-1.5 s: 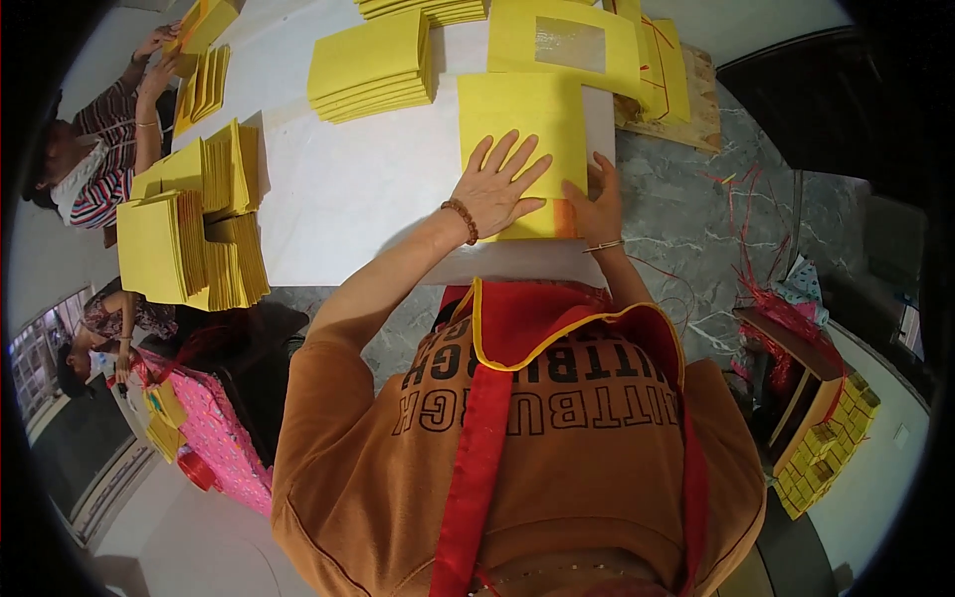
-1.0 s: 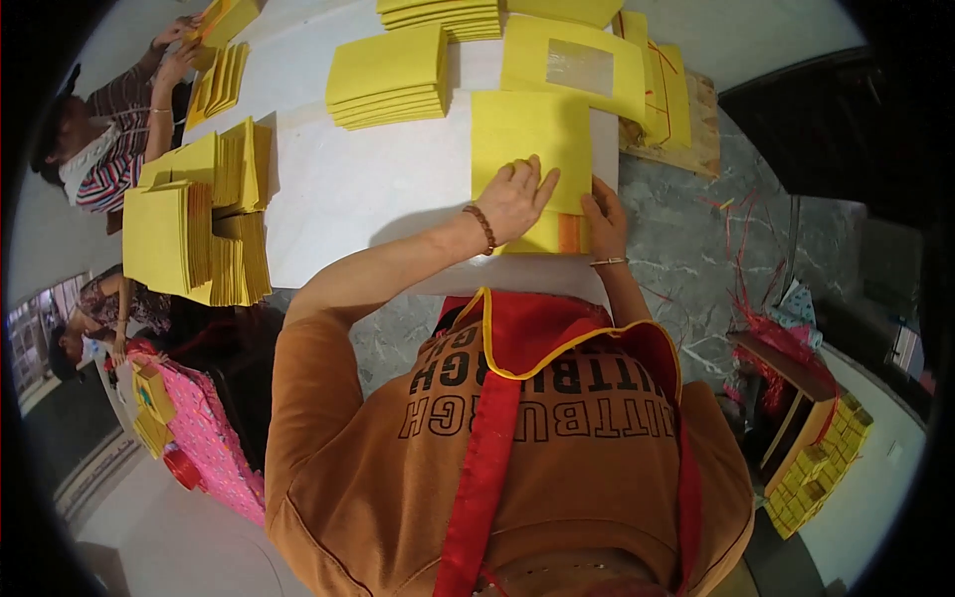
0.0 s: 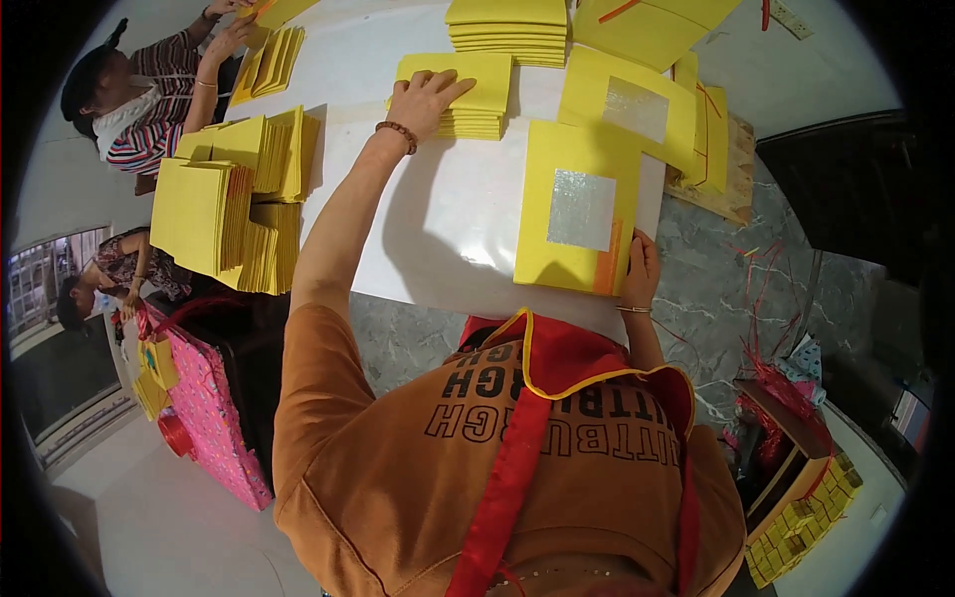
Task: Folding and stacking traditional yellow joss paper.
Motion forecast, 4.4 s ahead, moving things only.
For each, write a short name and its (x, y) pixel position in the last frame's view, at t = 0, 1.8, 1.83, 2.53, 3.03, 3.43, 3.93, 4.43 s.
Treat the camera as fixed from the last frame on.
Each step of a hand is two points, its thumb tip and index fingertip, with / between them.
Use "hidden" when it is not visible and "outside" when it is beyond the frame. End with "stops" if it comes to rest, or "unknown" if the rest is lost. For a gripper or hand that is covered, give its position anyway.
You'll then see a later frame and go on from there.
yellow joss paper sheet with silver foil: (577, 207) (574, 192) (575, 192) (572, 191) (573, 191) (576, 195) (563, 226) (565, 211)
left hand: (431, 105)/(466, 81) (561, 268)/(562, 257) (560, 261)/(558, 253) (553, 249)/(551, 251) (554, 242)/(552, 245) (535, 235)/(554, 208) (518, 256)/(528, 249) (528, 218)/(526, 217)
right hand: (637, 241)/(631, 230) (627, 233)/(627, 221) (627, 233)/(627, 221) (628, 232)/(626, 220) (616, 250)/(619, 233) (612, 248)/(618, 230) (605, 280)/(607, 268) (607, 232)/(626, 206)

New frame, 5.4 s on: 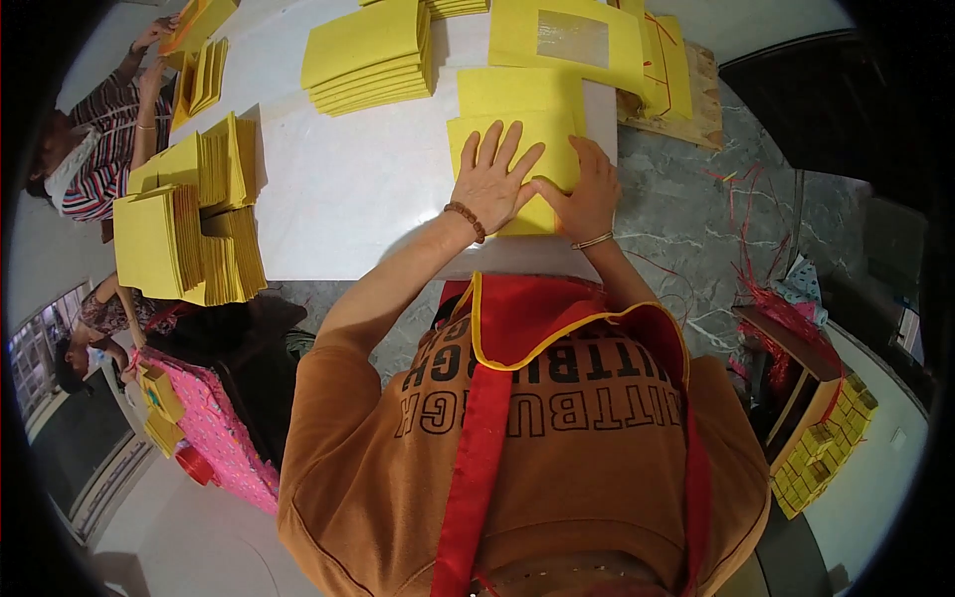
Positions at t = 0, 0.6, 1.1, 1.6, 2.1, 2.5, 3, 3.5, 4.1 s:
yellow joss paper sheet with silver foil: (515, 155) (513, 154) (508, 148) (369, 36) (375, 45) (377, 48) (378, 53) (366, 95) hidden
stack of folded yellow joss paper: (369, 60) (369, 60) (369, 60) (369, 60) (369, 60) (375, 64) (372, 64) (349, 78) (347, 106)
left hand: (537, 185)/(540, 146) (533, 200)/(536, 153) (506, 170)/(528, 138) (347, 58)/(378, 28) (359, 85)/(388, 49) (363, 70)/(331, 36) (349, 66)/(340, 78) (338, 107)/(304, 84) (358, 154)/(342, 122)
right hand: (545, 178)/(576, 145) (571, 182)/(585, 158) (600, 169)/(599, 155) (596, 178)/(594, 167) (599, 173)/(599, 163) (431, 55)/(449, 34) (409, 58)/(423, 45) (391, 85)/(420, 23) (393, 129)/(409, 57)

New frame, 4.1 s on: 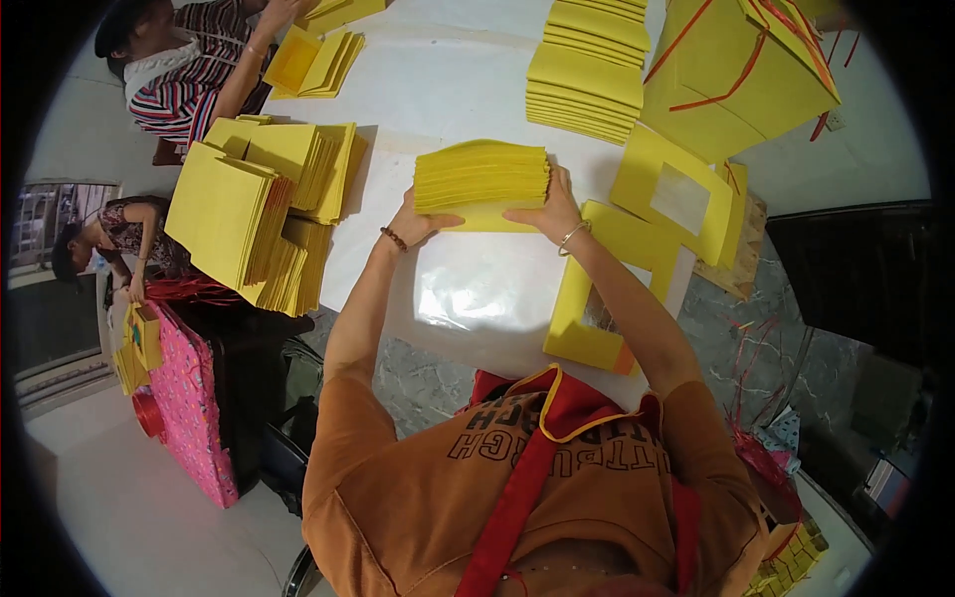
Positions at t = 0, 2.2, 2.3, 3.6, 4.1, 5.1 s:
stack of folded yellow joss paper: (480, 185) (569, 246) (568, 245) (472, 2) outside outside
left hand: (463, 228)/(455, 187) (543, 200)/(508, 171) (544, 199)/(507, 171) (441, 7)/(454, 6) outside/(469, 12) outside/(493, 7)
right hand: (506, 221)/(541, 156) (601, 223)/(556, 211) (599, 223)/(556, 210) (664, 279)/(674, 268) (675, 313)/(665, 314) (667, 309)/(665, 310)

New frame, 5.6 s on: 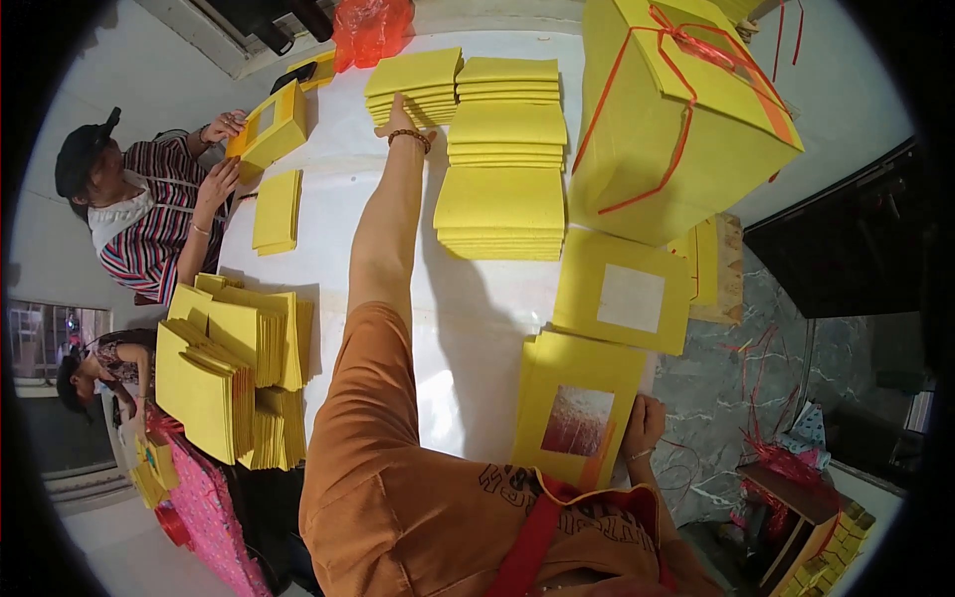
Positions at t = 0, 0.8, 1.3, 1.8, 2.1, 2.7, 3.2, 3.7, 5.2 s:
yellow joss paper sheet with silver foil: (577, 415) (576, 406) (572, 401) (571, 404) (571, 404) (570, 407) (570, 406) (570, 407) (570, 394)
left hand: (401, 96)/(379, 128) (518, 384)/(505, 354) (516, 326)/(515, 303) (519, 370)/(517, 363) (542, 395)/(537, 375) (531, 451)/(513, 407) (542, 472)/(559, 456) (538, 471)/(553, 454) (544, 476)/(565, 466)
right hand: (639, 401)/(636, 402) (639, 399)/(638, 378) (626, 346)/(629, 327) (632, 382)/(632, 362) (624, 396)/(621, 373) (624, 431)/(628, 400) (624, 440)/(609, 422) (640, 427)/(608, 418) (653, 416)/(624, 403)

